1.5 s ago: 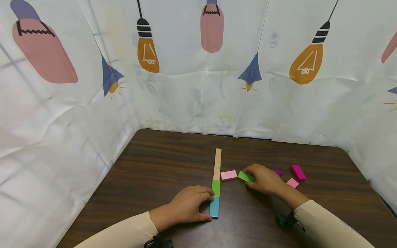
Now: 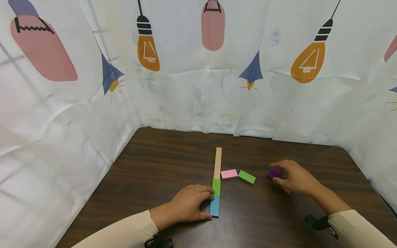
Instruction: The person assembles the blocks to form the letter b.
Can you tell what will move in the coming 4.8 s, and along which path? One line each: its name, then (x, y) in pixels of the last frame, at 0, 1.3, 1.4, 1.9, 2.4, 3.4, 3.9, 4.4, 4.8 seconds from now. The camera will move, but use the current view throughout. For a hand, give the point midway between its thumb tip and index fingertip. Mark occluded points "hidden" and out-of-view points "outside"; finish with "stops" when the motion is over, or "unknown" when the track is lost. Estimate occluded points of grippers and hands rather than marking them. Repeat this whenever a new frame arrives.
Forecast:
magenta block: hidden (299, 173) (299, 172) (300, 172) (301, 169) (284, 179) (278, 184) (272, 188) (267, 191)
right hand: (269, 175) (293, 173) (293, 174) (296, 174) (297, 173) (281, 182) (274, 188) (267, 192) (263, 195)

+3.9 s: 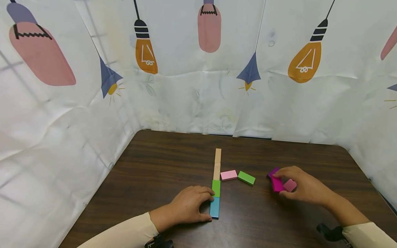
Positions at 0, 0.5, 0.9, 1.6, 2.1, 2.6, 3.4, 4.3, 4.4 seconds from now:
magenta block: (277, 184) (271, 188) (267, 192) (262, 194) stops
right hand: (273, 188) (267, 192) (262, 195) (257, 198) (255, 199) (255, 199) (254, 199) (271, 184) (274, 182)

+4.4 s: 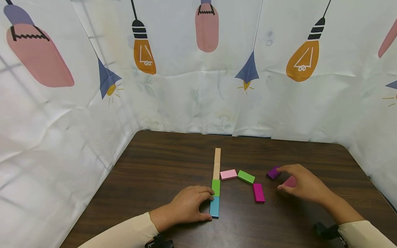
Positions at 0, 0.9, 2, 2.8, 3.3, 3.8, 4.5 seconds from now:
pink block: (290, 183) (290, 183) (286, 183) (272, 187) (263, 192) (254, 195) (245, 199)
right hand: (273, 181) (281, 185) (278, 186) (264, 190) (255, 196) (247, 198) (238, 204)

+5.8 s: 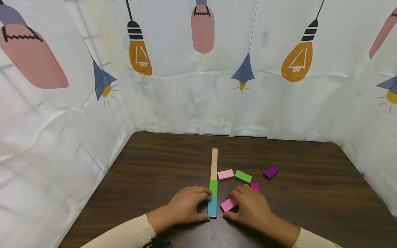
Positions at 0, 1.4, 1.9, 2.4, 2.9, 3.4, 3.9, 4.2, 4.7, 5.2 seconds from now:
right hand: (221, 209) (234, 201) (249, 191) (234, 205) (224, 210) (224, 212) (233, 198) (252, 180) (262, 173) (264, 174)

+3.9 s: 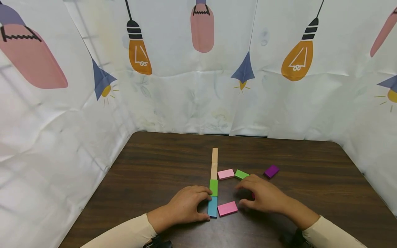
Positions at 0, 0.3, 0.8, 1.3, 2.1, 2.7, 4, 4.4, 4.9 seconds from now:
purple block: (271, 172) (271, 172) (271, 172) (270, 172) (270, 177) (264, 185) (248, 199) (246, 201) (245, 202)
right hand: (233, 198) (253, 180) (263, 172) (264, 173) (262, 180) (257, 189) (240, 204) (238, 205) (237, 207)

